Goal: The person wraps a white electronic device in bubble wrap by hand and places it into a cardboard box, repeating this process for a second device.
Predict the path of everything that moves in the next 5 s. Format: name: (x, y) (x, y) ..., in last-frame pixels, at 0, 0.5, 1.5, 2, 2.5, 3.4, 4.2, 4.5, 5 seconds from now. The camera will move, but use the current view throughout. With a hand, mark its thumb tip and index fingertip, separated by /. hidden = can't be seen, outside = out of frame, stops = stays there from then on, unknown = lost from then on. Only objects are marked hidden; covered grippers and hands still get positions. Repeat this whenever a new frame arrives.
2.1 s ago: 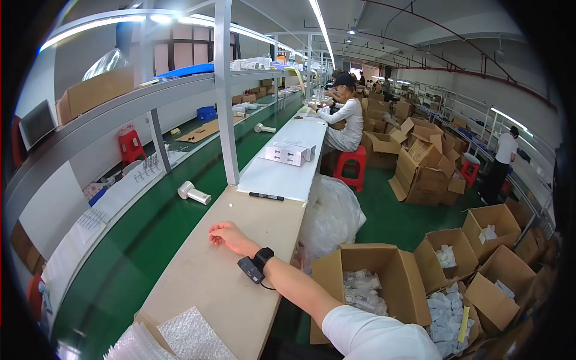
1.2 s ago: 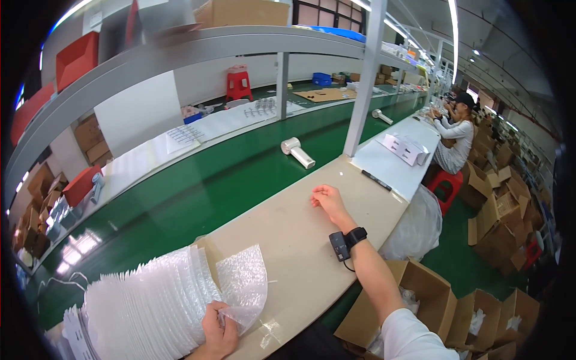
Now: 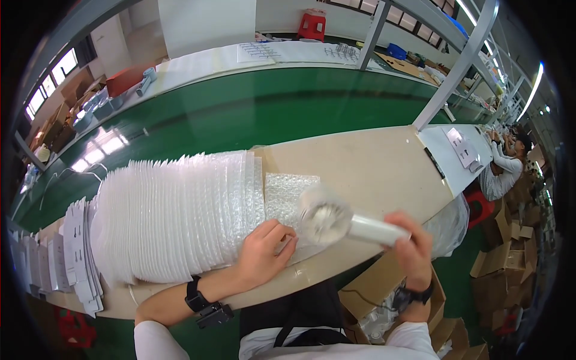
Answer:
white handheld fan: (349, 225) (341, 268) (342, 245) (334, 245) (323, 252) (334, 250) (334, 272) (364, 285) (422, 300)
bubble wrap bag: (292, 209) (308, 226) (316, 218) (323, 213) (331, 238) (391, 254) (441, 279) (447, 282) (430, 295)
left hand: (294, 240)/(292, 235) (308, 257)/(309, 251) (331, 260)/(330, 255) (323, 257)/(343, 227) (346, 285)/(376, 271) (388, 276)/(406, 248) (425, 289)/(435, 275) (432, 287)/(435, 281) (291, 355)/(289, 352)
right hand: (396, 242)/(384, 221) (391, 297)/(385, 280) (393, 271)/(395, 255) (398, 265)/(397, 250) (387, 277)/(389, 262) (407, 275)/(429, 253) (449, 286)/(452, 283) (456, 274)/(455, 276) (441, 295)/(439, 298)

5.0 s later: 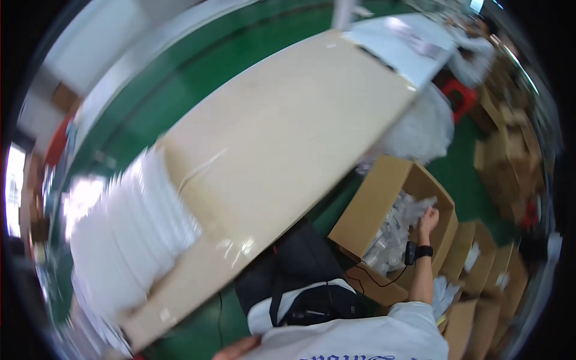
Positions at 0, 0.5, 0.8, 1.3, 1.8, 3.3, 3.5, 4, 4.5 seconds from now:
left hand: (259, 342)/(262, 337) outside outside outside outside/(231, 357) stops
right hand: (428, 209)/(426, 212) (348, 269)/(350, 274) (256, 324)/(261, 323) (233, 357)/(230, 354) (238, 356)/(237, 354) (244, 356)/(241, 353) (243, 356)/(240, 353) stops

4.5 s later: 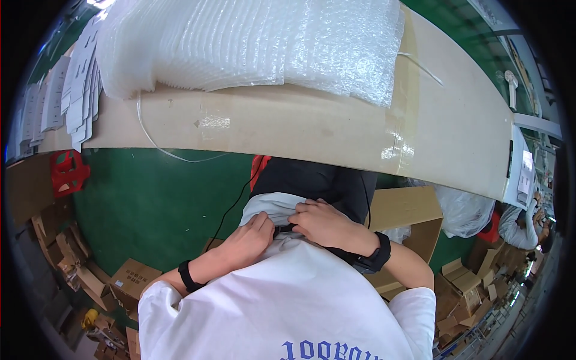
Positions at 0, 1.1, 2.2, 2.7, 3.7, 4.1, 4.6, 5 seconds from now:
left hand: (270, 235)/(269, 231) (278, 240)/(279, 229) (270, 241)/(265, 240) (268, 243)/(263, 242) (269, 246)/(266, 245) (267, 250)/(265, 247) (265, 249)/(254, 250) (263, 250)/(256, 245)
right hand: (298, 231)/(298, 226) (309, 237)/(309, 234) (297, 235)/(296, 231) (288, 239)/(289, 236) (286, 246)/(285, 240) (283, 247)/(285, 242) (287, 246)/(283, 238) (292, 240)/(289, 232)

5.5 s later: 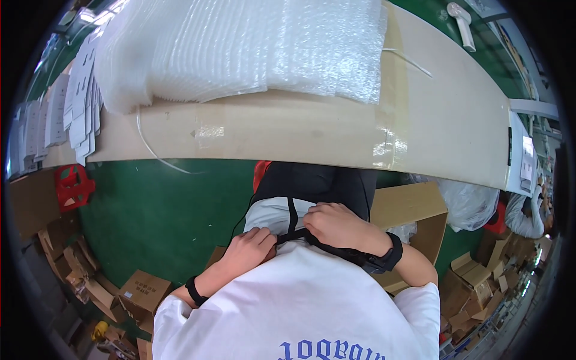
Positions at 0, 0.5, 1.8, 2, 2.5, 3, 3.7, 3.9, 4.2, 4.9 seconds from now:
white handheld fan: (463, 24) (463, 24) (463, 24) (463, 24) outside outside (496, 51) (492, 58) (489, 61) (475, 106)
bubble wrap bag: hidden hidden hidden hidden (485, 37) (442, 8) (501, 44) (489, 63) (509, 75) (489, 54)
left hand: (273, 246)/(273, 240) (275, 248)/(271, 244) (395, 265)/(406, 254) (441, 279)/(442, 265) (487, 50)/(484, 29) (448, 20)/(438, 8) (490, 30)/(487, 18) (478, 60)/(473, 43) (503, 124)/(508, 112) (488, 107)/(488, 98)

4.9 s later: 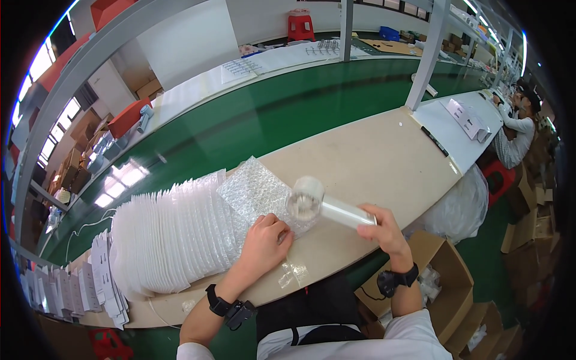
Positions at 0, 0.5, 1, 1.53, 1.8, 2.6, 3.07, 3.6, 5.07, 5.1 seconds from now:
white handheld fan: (326, 207) (330, 233) (326, 224) (315, 229) (310, 228) (309, 229) (308, 236) (294, 232) (297, 235) (295, 237)
bubble wrap bag: (263, 196) (267, 199) (260, 200) (253, 202) (250, 203) (251, 203) (257, 210) (272, 220) (296, 234) (294, 235)
left hand: (288, 235)/(283, 229) (284, 227)/(280, 226) (283, 233)/(281, 227) (283, 238)/(281, 226) (273, 237)/(277, 207) (275, 242)/(280, 206) (282, 248)/(300, 224) (292, 257)/(306, 235) (278, 263)/(270, 269) (280, 266)/(275, 272)
right hand: (357, 228)/(351, 219) (359, 255)/(352, 239) (351, 247)/(350, 235) (338, 253)/(342, 233) (334, 248)/(337, 233) (335, 247)/(334, 236) (327, 257)/(331, 242) (312, 259)/(320, 243) (316, 225)/(318, 212) (314, 235)/(318, 218)

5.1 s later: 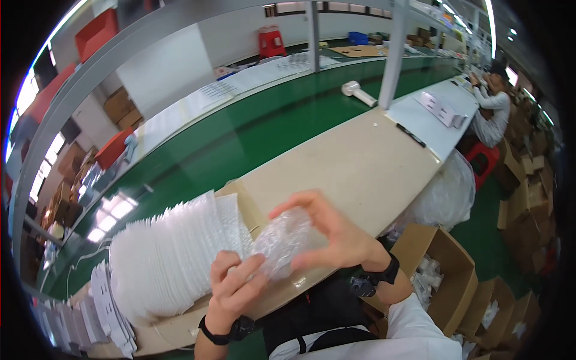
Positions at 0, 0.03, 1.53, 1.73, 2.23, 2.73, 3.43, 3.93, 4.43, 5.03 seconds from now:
white handheld fan: (281, 243) (279, 245) (437, 270) (434, 265) (434, 265) hidden hidden hidden hidden hidden
bubble wrap bag: (281, 243) (279, 245) (437, 270) (434, 265) (434, 265) hidden hidden hidden hidden hidden
white handheld fan: (358, 93) (358, 93) (358, 93) (358, 93) (358, 93) (358, 93) (308, 109) (303, 114) (321, 231) (310, 249)
bubble wrap bag: hidden hidden (337, 221) (337, 221) (309, 216) (256, 218) (188, 225) (189, 223) (234, 223) (253, 217)
left hand: (266, 271)/(258, 275) (268, 273)/(263, 277) (351, 243)/(351, 238) (349, 242)/(349, 239) (311, 242)/(311, 238) (261, 250)/(255, 240) (199, 248)/(197, 241) (197, 251)/(186, 233) (252, 249)/(255, 233) (275, 233)/(272, 229)
right hand: (292, 228)/(293, 217) (292, 237)/(293, 222) (444, 267)/(442, 270) (422, 285)/(421, 284) (423, 282)/(421, 283) (442, 201)/(441, 200) (310, 128)/(317, 114) (308, 110)/(310, 114) (354, 242)/(334, 223) (345, 265)/(337, 246)

